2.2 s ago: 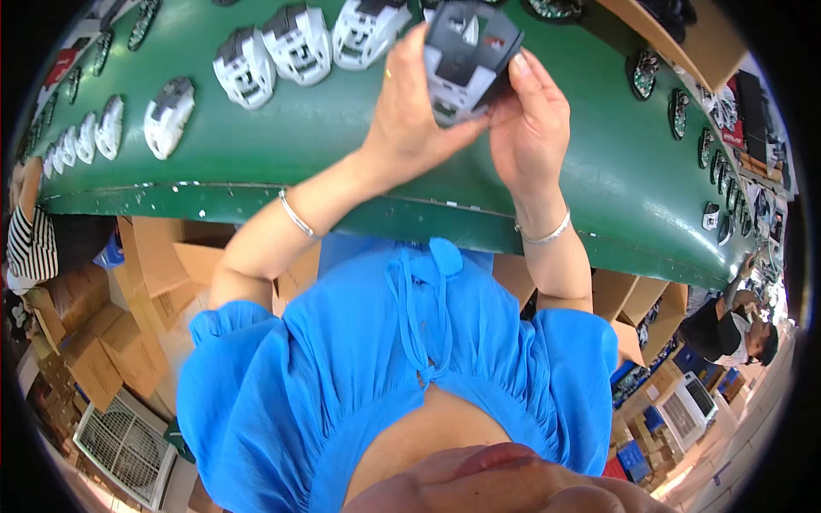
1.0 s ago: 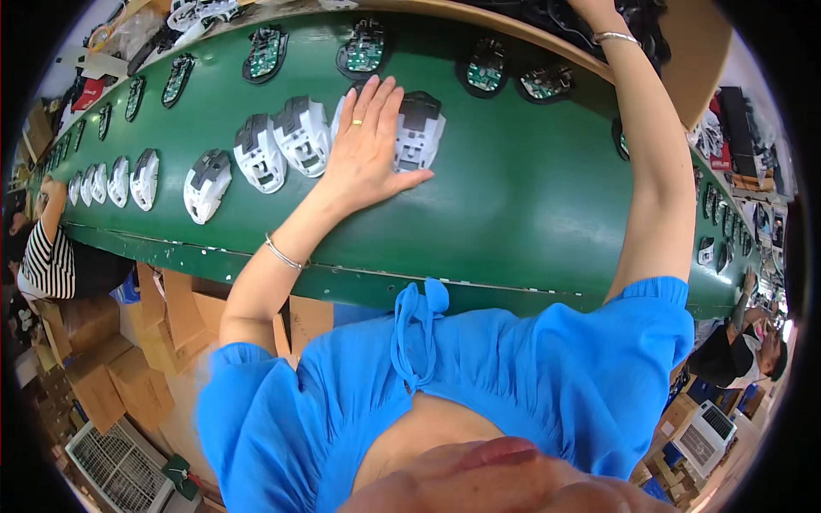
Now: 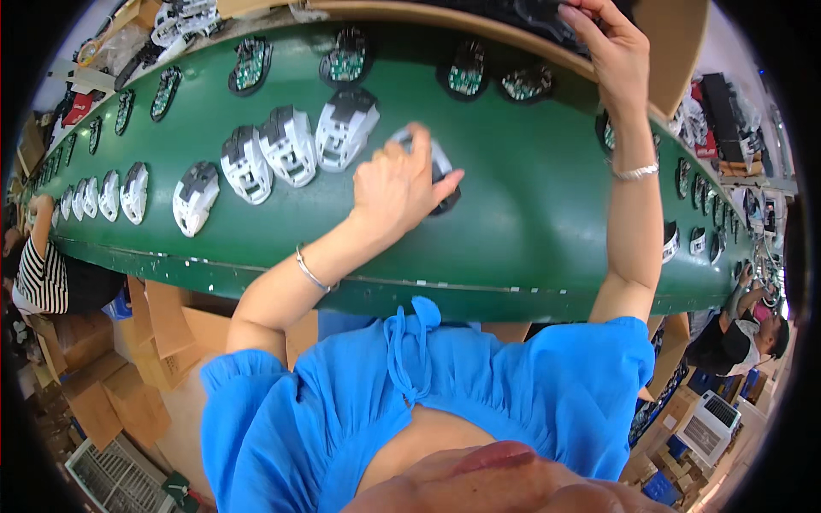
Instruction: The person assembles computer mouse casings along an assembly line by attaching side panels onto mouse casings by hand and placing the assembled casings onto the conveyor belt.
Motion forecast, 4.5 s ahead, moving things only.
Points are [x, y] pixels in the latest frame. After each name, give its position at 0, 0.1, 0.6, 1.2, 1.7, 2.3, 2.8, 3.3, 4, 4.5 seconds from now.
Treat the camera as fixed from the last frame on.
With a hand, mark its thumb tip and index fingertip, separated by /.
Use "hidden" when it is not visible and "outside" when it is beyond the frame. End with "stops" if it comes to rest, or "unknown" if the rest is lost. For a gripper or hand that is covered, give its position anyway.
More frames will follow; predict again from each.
white and black mouse casing: [430, 169] [422, 156] [404, 163] [399, 186] [395, 180] [397, 183] [390, 187] [377, 182] [388, 177] [361, 162]
black side panel: [544, 15] [535, 77] [501, 194] [420, 176] [413, 167] [420, 181] [411, 188] [407, 189] [398, 191] [390, 192]
left hand: [452, 177]/[409, 127] [438, 182]/[413, 121] [415, 200]/[383, 148] [373, 149]/[416, 170] [412, 211]/[406, 167] [416, 236]/[395, 165] [404, 237]/[383, 169] [389, 226]/[352, 156] [398, 209]/[338, 131] [349, 204]/[319, 115]
right hand: [564, 1]/outside [558, 65]/[548, 59] [506, 195]/[524, 187] [418, 190]/[439, 214] [404, 185]/[431, 198] [393, 204]/[393, 171] [383, 210]/[384, 175] [406, 170]/[396, 180] [414, 96]/[382, 123] [397, 166]/[394, 170]

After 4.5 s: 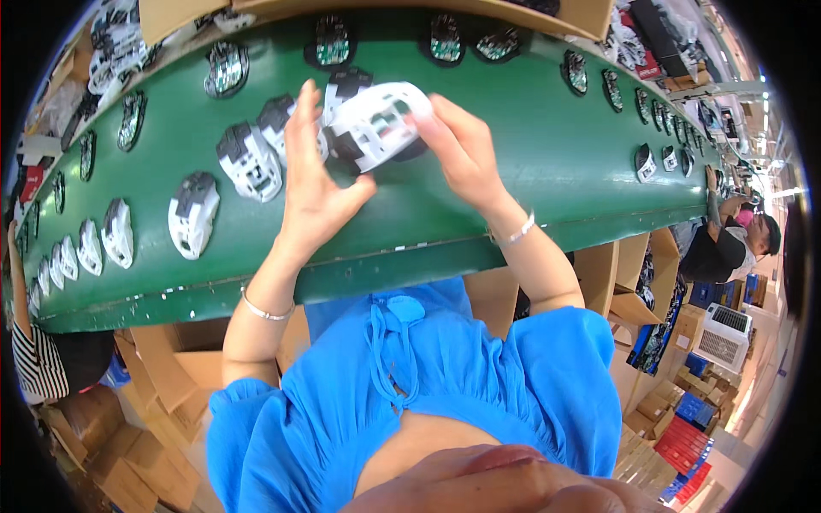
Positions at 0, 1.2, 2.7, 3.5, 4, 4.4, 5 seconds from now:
white and black mouse casing: [377, 126] [350, 194] [355, 161] [349, 151] [362, 152] stops
black side panel: hidden hidden [391, 143] [382, 157] [389, 159] [391, 150] [394, 152]
left hand: [362, 176]/[321, 92] [329, 173]/[373, 168] [337, 142]/[351, 135] [380, 181]/[327, 142] [381, 182]/[330, 125] [385, 192]/[322, 111] [387, 193]/[319, 117]
right hand: [416, 121]/[407, 130] outside [401, 153]/[402, 132] [373, 159]/[376, 131] [397, 134]/[375, 134] [404, 113]/[373, 112] [408, 134]/[381, 126]

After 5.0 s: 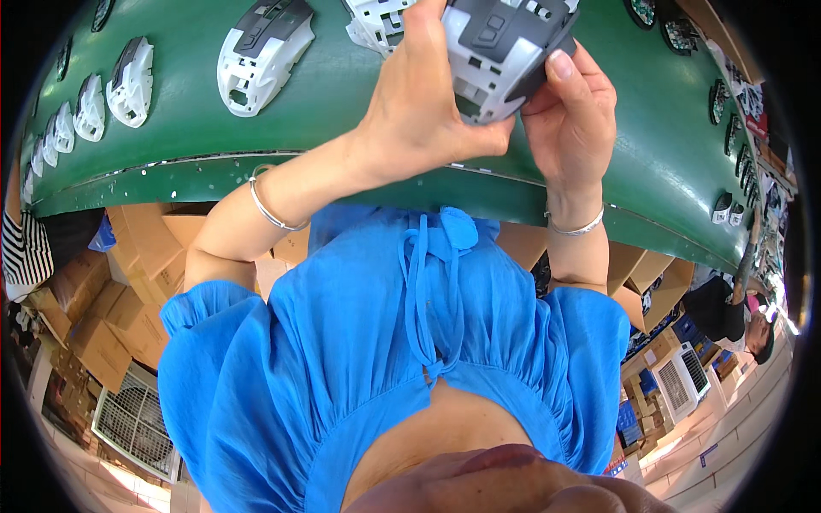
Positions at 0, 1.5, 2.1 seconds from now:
white and black mouse casing: [502, 51] [553, 59] [699, 166]
black side panel: hidden [509, 64] [690, 155]
black side panel: [539, 71] [594, 76] hidden
left hand: [505, 111]/outside [471, 119]/[485, 20] [490, 80]/[532, 16]
right hand: [566, 60]/[528, 29] [616, 51]/[584, 26] [728, 171]/[710, 177]

